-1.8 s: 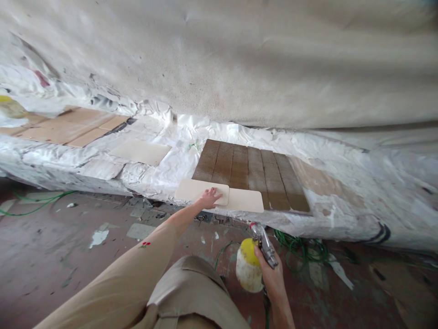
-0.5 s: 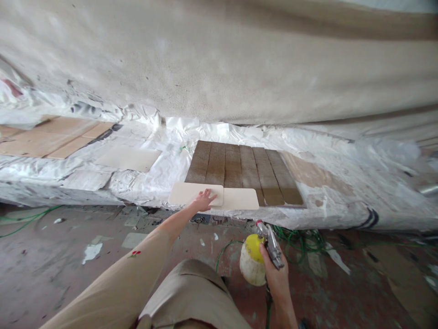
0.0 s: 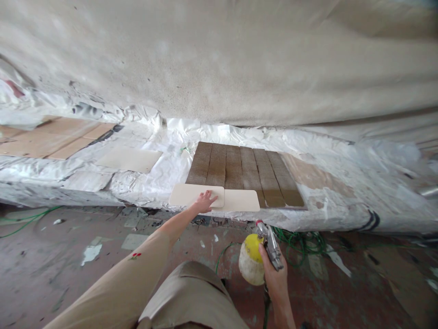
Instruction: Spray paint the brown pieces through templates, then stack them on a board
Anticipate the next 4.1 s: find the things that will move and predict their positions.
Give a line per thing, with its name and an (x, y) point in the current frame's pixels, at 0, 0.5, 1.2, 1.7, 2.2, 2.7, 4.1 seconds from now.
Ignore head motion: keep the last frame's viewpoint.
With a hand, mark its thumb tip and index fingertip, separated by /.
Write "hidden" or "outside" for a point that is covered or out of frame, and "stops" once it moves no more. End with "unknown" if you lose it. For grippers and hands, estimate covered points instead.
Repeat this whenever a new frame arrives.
spray gun with yellow-lidded cup: (259, 252) (258, 255) (243, 255) (242, 252) (231, 251) (239, 252) (233, 206)
right hand: (260, 246)/(261, 242) (258, 247)/(260, 245) (243, 250)/(245, 246) (242, 246)/(245, 245) (230, 250)/(232, 243) (237, 246)/(240, 244) (232, 200)/(233, 201)

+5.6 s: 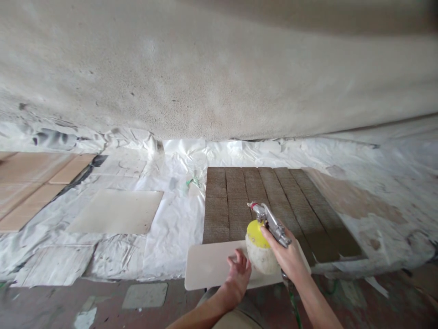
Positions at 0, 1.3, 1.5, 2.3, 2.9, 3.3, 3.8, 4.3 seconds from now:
spray gun with yellow-lidded cup: (264, 238) (288, 237) (290, 238) (289, 237) (277, 241) (268, 253) (264, 269) (281, 288)
right hand: (264, 227)/(265, 231) (285, 225)/(286, 227) (289, 226)/(289, 227) (288, 223)/(290, 228) (276, 229)/(277, 231) (267, 246)/(270, 250) (265, 265)/(262, 264) (285, 287)/(282, 283)

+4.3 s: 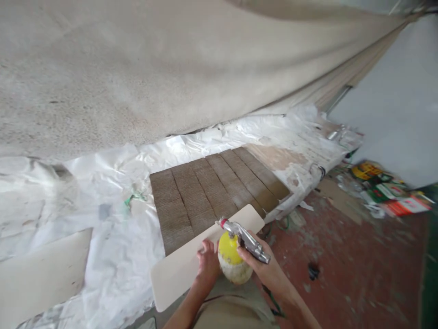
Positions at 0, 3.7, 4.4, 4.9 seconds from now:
spray gun with yellow-lidded cup: (237, 250) hidden hidden (286, 249)

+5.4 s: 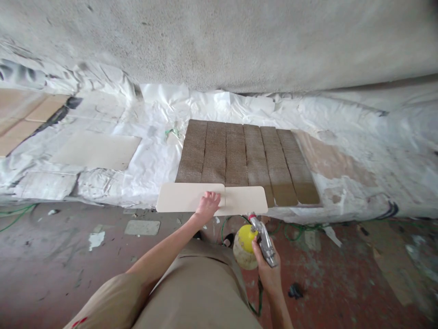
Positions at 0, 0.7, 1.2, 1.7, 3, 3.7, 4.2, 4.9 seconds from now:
spray gun with yellow-lidded cup: (253, 243) (255, 247) (262, 250) (268, 248) (269, 233) (279, 233) (287, 229) (288, 233)
left hand: (218, 208)/(219, 195) (216, 207)/(218, 195) (215, 207)/(217, 195) (214, 207)/(216, 195) (213, 207)/(215, 195) (210, 207)/(213, 195) (207, 207)/(211, 196) (207, 208)/(210, 197)
right hand: (254, 243)/(254, 240) (258, 247)/(257, 246) (263, 252)/(263, 249) (270, 249)/(269, 247) (271, 235)/(270, 234) (282, 234)/(280, 233) (292, 230)/(289, 229) (294, 231)/(290, 230)

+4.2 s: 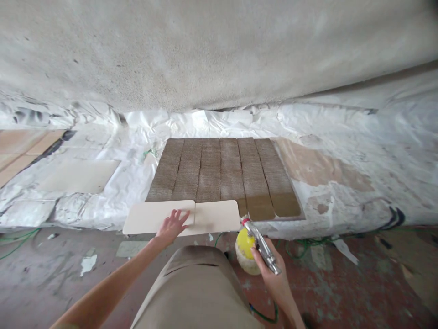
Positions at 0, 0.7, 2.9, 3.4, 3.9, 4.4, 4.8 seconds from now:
spray gun with yellow-lidded cup: (253, 248) (256, 252) (325, 176) stops
cream rounded template card: (159, 217) (159, 217) (157, 216) (157, 218) (160, 225) (163, 234) (185, 230)
left hand: (184, 224)/(189, 212) (183, 225)/(188, 213) (153, 230)/(152, 232) (154, 229)/(149, 235) unknown
right hand: (253, 250)/(254, 248) (257, 250)/(257, 249) (282, 212)/(282, 210) (241, 223)/(240, 219) (237, 230)/(239, 229) stops

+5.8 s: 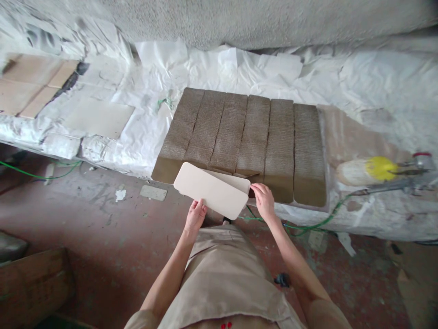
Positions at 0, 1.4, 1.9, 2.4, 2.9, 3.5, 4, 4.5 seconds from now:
cream rounded template card: hidden (213, 197) (203, 202) (196, 210) (194, 210) (194, 210) (176, 227) (169, 233)
cream rounded template card: hidden (237, 193) (232, 206) (224, 206) (223, 204) (220, 199) (203, 188) (184, 203)
right hand: (255, 191)/(249, 188) (228, 184)/(230, 185) (230, 176)/(230, 178) (231, 171)/(231, 172) (231, 172)/(230, 174) (218, 195)/(219, 195) (219, 201)/(218, 202) (200, 215)/(200, 214)

